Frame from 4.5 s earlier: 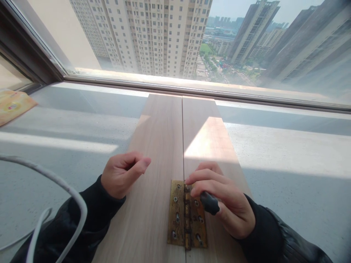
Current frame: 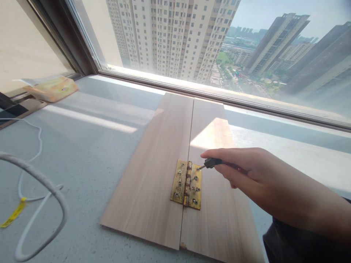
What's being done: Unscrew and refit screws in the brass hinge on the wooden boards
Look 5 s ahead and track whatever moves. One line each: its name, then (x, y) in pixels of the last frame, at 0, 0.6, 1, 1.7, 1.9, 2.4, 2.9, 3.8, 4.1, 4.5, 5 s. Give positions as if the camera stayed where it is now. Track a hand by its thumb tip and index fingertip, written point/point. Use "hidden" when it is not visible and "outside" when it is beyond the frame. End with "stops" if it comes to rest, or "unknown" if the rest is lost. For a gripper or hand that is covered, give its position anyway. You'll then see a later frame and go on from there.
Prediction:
black-handled screwdriver: (214, 162) (212, 158) (212, 159) (213, 159) (215, 159) (219, 161) (217, 160) (215, 165) (214, 166) (210, 160) (209, 145)
small metal screw: (197, 169) (193, 163) (192, 165) (196, 166) (196, 167) (200, 168) (199, 166) (199, 166) (199, 166) (195, 171) (195, 171)
right hand: (217, 163)/(198, 160) (212, 156)/(210, 158) (213, 162)/(207, 159) (214, 158)/(213, 158) (218, 159)/(215, 160) (218, 161)/(216, 162) (218, 160)/(214, 162) (218, 176)/(218, 187) (216, 168)/(205, 171) (206, 156)/(203, 156) (208, 143)/(208, 144)

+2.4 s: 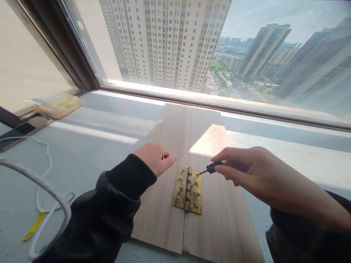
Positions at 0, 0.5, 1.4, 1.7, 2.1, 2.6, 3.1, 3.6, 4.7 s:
black-handled screwdriver: (214, 167) (213, 166) (211, 171) (211, 173) (206, 167) (206, 152) (209, 172) (207, 172) (214, 165)
small metal screw: (198, 175) (197, 174) (197, 173) (197, 173) (194, 177) (195, 177) (196, 183) (196, 173) (196, 176)
left hand: (180, 159)/(164, 172) (246, 220)/(223, 223) (232, 191)/(221, 183) (181, 144)/(162, 150) (168, 135)/(155, 144) (181, 131)/(170, 135) (180, 153)/(165, 160) (178, 159)/(163, 164) (175, 161)/(159, 167)
right hand: (213, 168)/(212, 169) (213, 167)/(211, 169) (214, 181)/(214, 192) (212, 174)/(202, 177) (203, 163)/(200, 164) (204, 150)/(205, 152) (199, 171)/(207, 171) (211, 178)/(211, 166) (227, 167)/(218, 157)

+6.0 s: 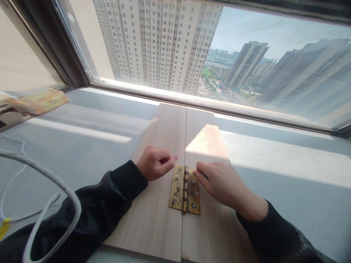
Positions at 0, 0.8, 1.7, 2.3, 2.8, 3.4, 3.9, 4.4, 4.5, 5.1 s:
black-handled screwdriver: (204, 175) (211, 176) (225, 172) (231, 165) (216, 174) (203, 184) (214, 175) (213, 178) (211, 178) (203, 171)
small metal screw: (194, 173) (194, 172) (207, 157) (198, 155) stops
right hand: (195, 171)/(204, 179) (200, 172)/(195, 173) (214, 154)/(212, 160) (227, 146)/(224, 149) (210, 165)/(210, 164) (201, 173)/(203, 171) (213, 166)/(218, 164) (206, 175)/(210, 175) (202, 177)/(205, 174) (202, 177)/(194, 156)

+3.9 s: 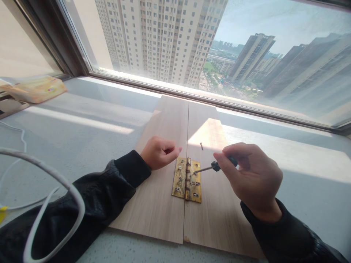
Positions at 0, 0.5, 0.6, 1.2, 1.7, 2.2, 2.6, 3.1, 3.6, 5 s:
black-handled screwdriver: (218, 165) (217, 167) (216, 168) (208, 161) (203, 165) (204, 172) (207, 170) (207, 168) (210, 169) (205, 170)
right hand: (217, 156)/(223, 155) (210, 166)/(215, 164) (206, 167)/(210, 164) (206, 167)/(199, 146) (200, 174)/(197, 156) (199, 177)/(199, 167) (197, 175)/(207, 165) (204, 174)/(200, 166) (214, 176)/(201, 165) (201, 176)/(202, 165)

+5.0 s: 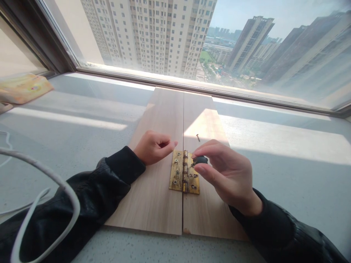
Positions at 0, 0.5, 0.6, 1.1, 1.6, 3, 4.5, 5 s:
black-handled screwdriver: (200, 161) (197, 167) (195, 181) (202, 161) (207, 165) (207, 161) (207, 157) (226, 148)
right hand: (196, 168)/(196, 156) (203, 166)/(181, 166) (202, 171)/(181, 183) (199, 167)/(194, 154) (215, 154)/(195, 161) (210, 164)/(202, 161) (215, 152)/(202, 150) (244, 131)/(227, 141)

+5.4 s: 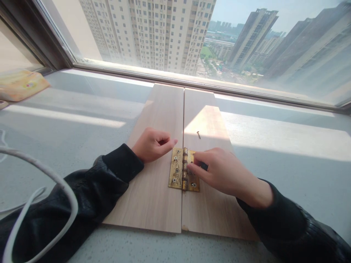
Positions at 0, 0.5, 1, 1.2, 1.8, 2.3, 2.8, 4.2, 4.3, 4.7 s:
black-handled screwdriver: (203, 166) (214, 144) (238, 153) (226, 167) (213, 170) (199, 168) hidden (212, 162) (212, 166) (213, 173)
small metal screw: (190, 164) (196, 137) (192, 141) stops
right hand: (190, 165)/(202, 171) (200, 141)/(203, 141) (239, 133)/(238, 144) (227, 148)/(224, 158) (211, 157)/(209, 155) (197, 157)/(195, 156) (205, 160)/(213, 182) (201, 163)/(227, 174) (201, 169)/(224, 178) (206, 179)/(223, 187)

